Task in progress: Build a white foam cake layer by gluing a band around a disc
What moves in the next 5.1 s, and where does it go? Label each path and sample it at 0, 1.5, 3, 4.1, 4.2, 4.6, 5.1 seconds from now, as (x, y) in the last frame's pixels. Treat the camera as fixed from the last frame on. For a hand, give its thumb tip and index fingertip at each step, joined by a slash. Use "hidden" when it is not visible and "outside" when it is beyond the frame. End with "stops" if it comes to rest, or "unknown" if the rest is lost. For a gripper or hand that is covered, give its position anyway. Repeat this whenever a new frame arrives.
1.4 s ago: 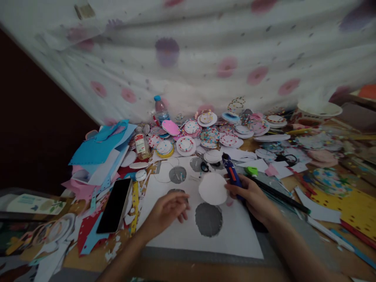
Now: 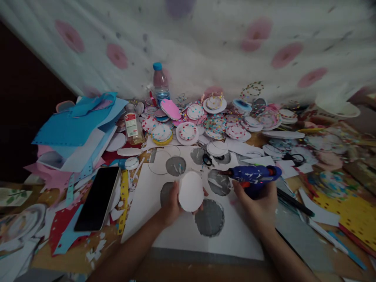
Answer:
white foam cake disc: (191, 192) (203, 196) stops
blue hot glue gun: (254, 175) (242, 186) (242, 185) (245, 182) stops
left hand: (178, 179)/(203, 182) (202, 218)/(199, 175) (206, 227)/(205, 178) (206, 229)/(206, 176) (206, 229)/(206, 176) (207, 229)/(206, 175) (207, 229)/(205, 173)
right hand: (234, 180)/(249, 175) (233, 189)/(239, 189) (237, 189)/(243, 194) (239, 187)/(245, 191) (239, 187)/(245, 191) (239, 185)/(245, 189) (241, 186)/(246, 188)

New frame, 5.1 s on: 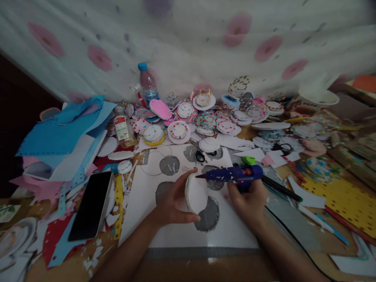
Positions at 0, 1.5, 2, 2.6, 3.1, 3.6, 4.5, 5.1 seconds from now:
white foam cake disc: (196, 193) (192, 190) (190, 188) (187, 186) (184, 183) (182, 182) (180, 180) (179, 178)
left hand: (199, 225)/(196, 171) (196, 220)/(188, 168) (194, 219)/(186, 167) (190, 215)/(182, 165) (187, 211)/(179, 165) (185, 207)/(176, 161) (183, 202)/(174, 161) (183, 200)/(173, 160)

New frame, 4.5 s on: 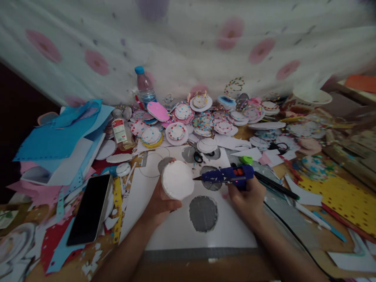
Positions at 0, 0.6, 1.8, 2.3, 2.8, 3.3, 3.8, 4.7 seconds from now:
white foam cake disc: (177, 181) (177, 180) (177, 179) (177, 180) (179, 182) (181, 183) (183, 186) (185, 189)
left hand: (181, 203)/(171, 162) (181, 201)/(171, 162) (181, 201)/(171, 161) (180, 203)/(171, 162) (180, 206)/(174, 163) (179, 207)/(178, 166) (179, 210)/(181, 169) (170, 202)/(188, 178)
right hand: (233, 182)/(236, 185) (230, 182)/(236, 188) (229, 181)/(233, 183) (230, 181)/(236, 186) (231, 180)/(236, 185) (231, 179)/(236, 183) (231, 178)/(237, 183) (224, 177)/(235, 183)

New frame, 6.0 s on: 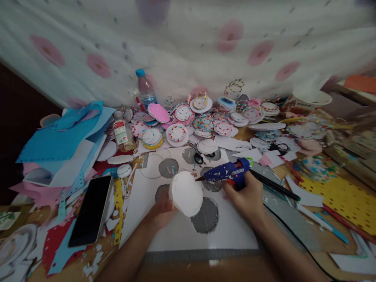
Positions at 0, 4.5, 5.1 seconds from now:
white foam cake disc: (186, 193) (163, 217) (165, 194)
blue hot glue gun: (228, 172) (313, 185) (313, 185)
thin silver cord: (152, 164) (194, 221) (207, 204)
left hand: (172, 205)/(190, 180) (115, 249)/(167, 173) unknown
right hand: (227, 180)/(235, 185) (231, 219)/(208, 219) (205, 187)/(202, 183)

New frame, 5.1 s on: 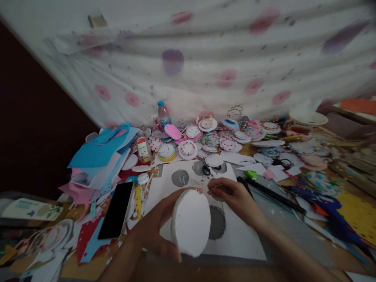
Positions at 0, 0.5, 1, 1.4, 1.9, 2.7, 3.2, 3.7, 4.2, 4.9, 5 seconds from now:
white foam cake disc: (181, 188) (181, 184) (193, 190) (194, 193) (192, 188) (192, 191) (200, 200) (202, 206) stops
thin silver cord: (214, 205) (213, 180) (208, 183) (208, 183) (214, 185) (210, 185) (212, 186) (212, 192) (217, 191) (222, 204) (222, 204)
right hand: (211, 187)/(209, 186) (215, 180)/(212, 178) (213, 184)/(210, 185) (212, 185)/(210, 185) (216, 182)/(214, 180) (215, 181)/(213, 185) (213, 183)/(214, 186) (210, 188)/(214, 194) (208, 189)/(213, 196) (206, 192)/(211, 198) (206, 192)/(210, 197)

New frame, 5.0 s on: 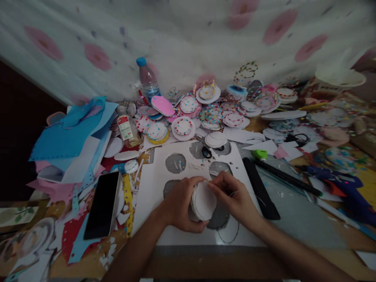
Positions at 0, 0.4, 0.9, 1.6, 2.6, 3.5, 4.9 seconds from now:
white foam cake disc: (203, 201) (204, 201) (206, 203) (207, 204) (198, 193) (192, 187) (193, 187)
thin silver cord: (229, 197) (232, 197) (231, 192) (228, 193) (223, 192) (196, 185) (201, 179)
left hand: (204, 224)/(206, 180) (206, 222)/(208, 180) (206, 222)/(211, 180) (206, 224)/(214, 184) (204, 214)/(189, 173) (202, 205)/(183, 168) (201, 204)/(184, 170)
right hand: (208, 184)/(213, 189) (211, 185)/(214, 186) (213, 183)/(218, 182) (212, 183)/(217, 183) (228, 179)/(215, 177) (218, 192)/(205, 182) (211, 188)/(211, 185)

